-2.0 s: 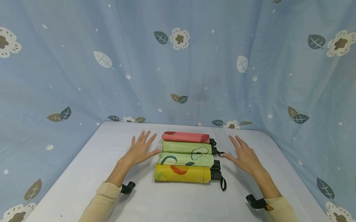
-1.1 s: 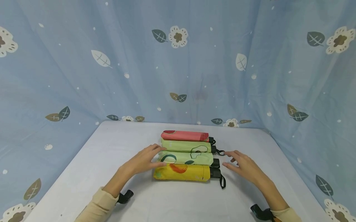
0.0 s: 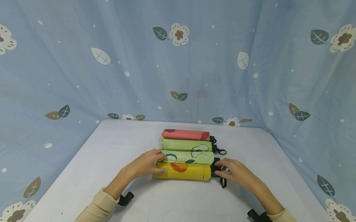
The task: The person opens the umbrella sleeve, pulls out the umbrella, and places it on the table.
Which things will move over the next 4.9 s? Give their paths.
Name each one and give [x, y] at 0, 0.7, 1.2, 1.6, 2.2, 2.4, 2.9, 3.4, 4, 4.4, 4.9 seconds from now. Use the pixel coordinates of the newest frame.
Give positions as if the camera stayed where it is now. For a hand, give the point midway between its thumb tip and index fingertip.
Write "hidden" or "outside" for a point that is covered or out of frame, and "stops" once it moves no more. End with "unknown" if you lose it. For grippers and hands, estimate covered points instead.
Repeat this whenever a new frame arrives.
yellow umbrella sleeve with orange print: [183, 171] [183, 172] [184, 172] [184, 173] [183, 169] [183, 166] [185, 164] [186, 164] [188, 169] [187, 168] [188, 165]
black and pink folded umbrella: [215, 171] [216, 172] [216, 173] [216, 173] [216, 169] [215, 166] [217, 163] [220, 162] [220, 162] [219, 162] [221, 159]
left hand: [165, 170] [167, 174] [170, 174] [170, 175] [169, 170] [169, 168] [174, 166] [173, 167] [177, 169] [176, 167] [175, 162]
right hand: [214, 171] [214, 175] [214, 176] [214, 176] [213, 172] [213, 169] [214, 162] [218, 158] [220, 159] [219, 159] [223, 155]

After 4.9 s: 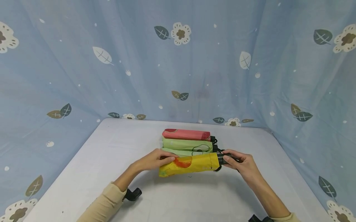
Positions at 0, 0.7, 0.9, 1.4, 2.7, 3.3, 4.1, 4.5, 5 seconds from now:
yellow umbrella sleeve with orange print: [189, 165] [188, 163] [189, 163] [191, 162] [182, 160] [179, 161] [180, 168] [180, 171] [179, 171]
black and pink folded umbrella: [222, 159] [220, 159] [221, 159] [224, 158] [231, 158] [240, 159] [255, 166] [256, 171] [256, 176]
left hand: [176, 161] [183, 166] [180, 167] [174, 167] [165, 165] [162, 165] [164, 171] [164, 172] [162, 166]
right hand: [224, 156] [221, 155] [222, 155] [226, 155] [258, 153] [279, 156] [296, 163] [292, 168] [287, 174]

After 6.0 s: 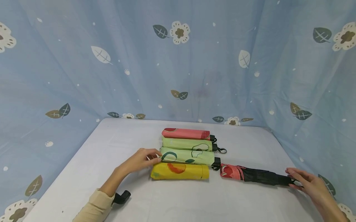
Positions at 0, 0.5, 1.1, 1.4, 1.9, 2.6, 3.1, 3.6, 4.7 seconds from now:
left hand: [159, 161] [158, 155] [162, 155] [163, 155] [165, 155] [166, 157] stops
right hand: [288, 171] [278, 166] [259, 158] [250, 156] [235, 157] [221, 162] [217, 161] [216, 160] [215, 159]

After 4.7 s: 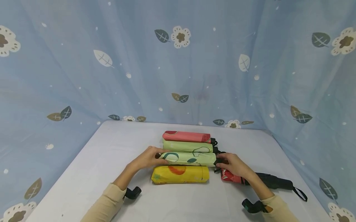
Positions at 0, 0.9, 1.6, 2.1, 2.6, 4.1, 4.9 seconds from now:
black and yellow folded umbrella: [219, 161] [223, 155] [224, 153] stops
left hand: [169, 160] [171, 157] [174, 156] [173, 155] [171, 154] [174, 154] [169, 156]
right hand: [216, 162] [222, 155] [221, 152] [222, 150] [222, 150] [228, 148] [232, 147]

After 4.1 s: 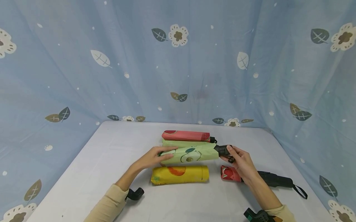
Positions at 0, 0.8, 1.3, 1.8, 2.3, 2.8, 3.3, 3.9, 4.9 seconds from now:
pale green avocado-print sleeve: [189, 154] [186, 156] [185, 156] [182, 158] [181, 159] [182, 159] stops
black and yellow folded umbrella: [222, 150] [223, 151] [228, 150] [234, 152] [240, 157] [248, 159] [250, 159] [254, 162] [254, 163]
left hand: [173, 153] [168, 155] [166, 155] [163, 155] [163, 157] [165, 157] [167, 157] [167, 157] [163, 152]
right hand: [227, 147] [231, 146] [243, 145] [260, 147] [274, 154] [282, 157] [284, 157] [286, 158] [285, 162]

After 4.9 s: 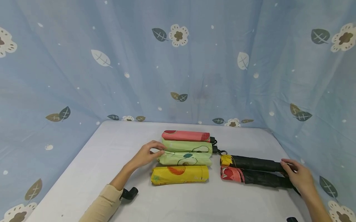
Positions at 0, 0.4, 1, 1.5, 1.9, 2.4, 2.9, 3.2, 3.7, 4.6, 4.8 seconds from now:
left hand: [163, 152] [161, 150] [161, 147] [160, 142] [161, 141] [162, 142] [162, 142] [165, 144] [165, 146] stops
right hand: [285, 163] [283, 166] [269, 161] [253, 152] [241, 148] [230, 145] [220, 145] [216, 146] [212, 149] stops

